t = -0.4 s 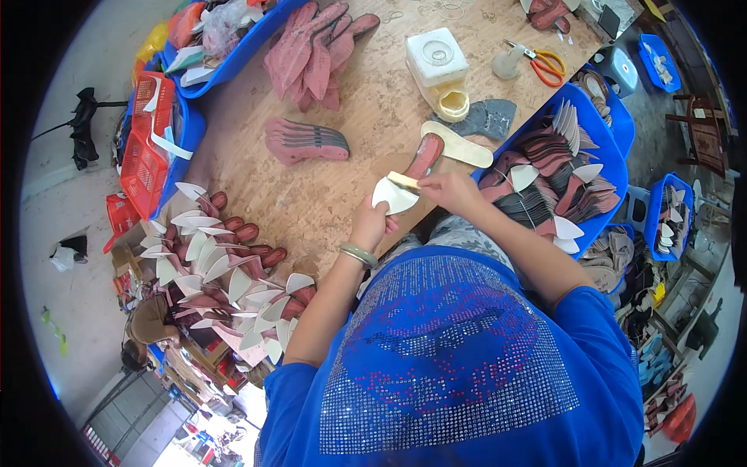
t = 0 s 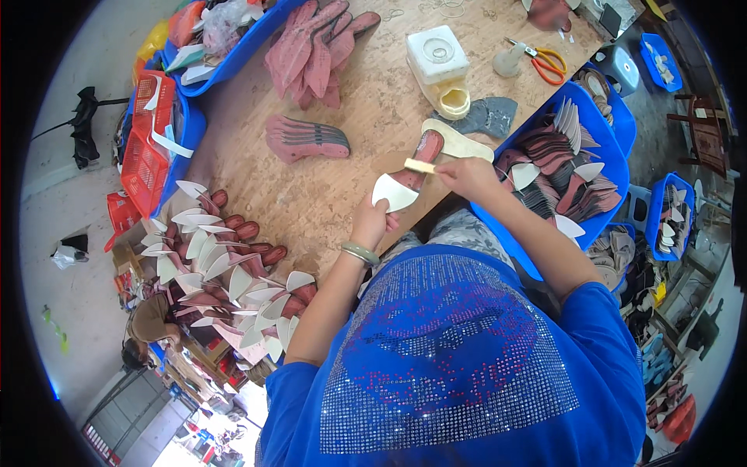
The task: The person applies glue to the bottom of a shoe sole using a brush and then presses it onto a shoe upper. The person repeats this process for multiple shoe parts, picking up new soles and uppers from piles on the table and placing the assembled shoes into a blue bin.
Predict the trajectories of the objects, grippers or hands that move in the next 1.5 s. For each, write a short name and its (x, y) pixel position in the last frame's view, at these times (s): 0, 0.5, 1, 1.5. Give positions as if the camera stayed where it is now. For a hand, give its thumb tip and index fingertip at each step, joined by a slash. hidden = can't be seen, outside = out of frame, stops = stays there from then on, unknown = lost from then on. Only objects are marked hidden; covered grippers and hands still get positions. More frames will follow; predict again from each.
reddish shoe sole with white toe: (411, 173) (410, 175) (399, 165) (279, 72)
cream-handled glue brush: (432, 169) (464, 141) (430, 187) (432, 158)
left hand: (385, 202)/(392, 198) (383, 199)/(391, 197) (374, 200)/(379, 195) (290, 110)/(280, 99)
right hand: (444, 175)/(440, 171) (470, 157)/(468, 154) (445, 197)/(442, 191) (454, 173)/(448, 165)

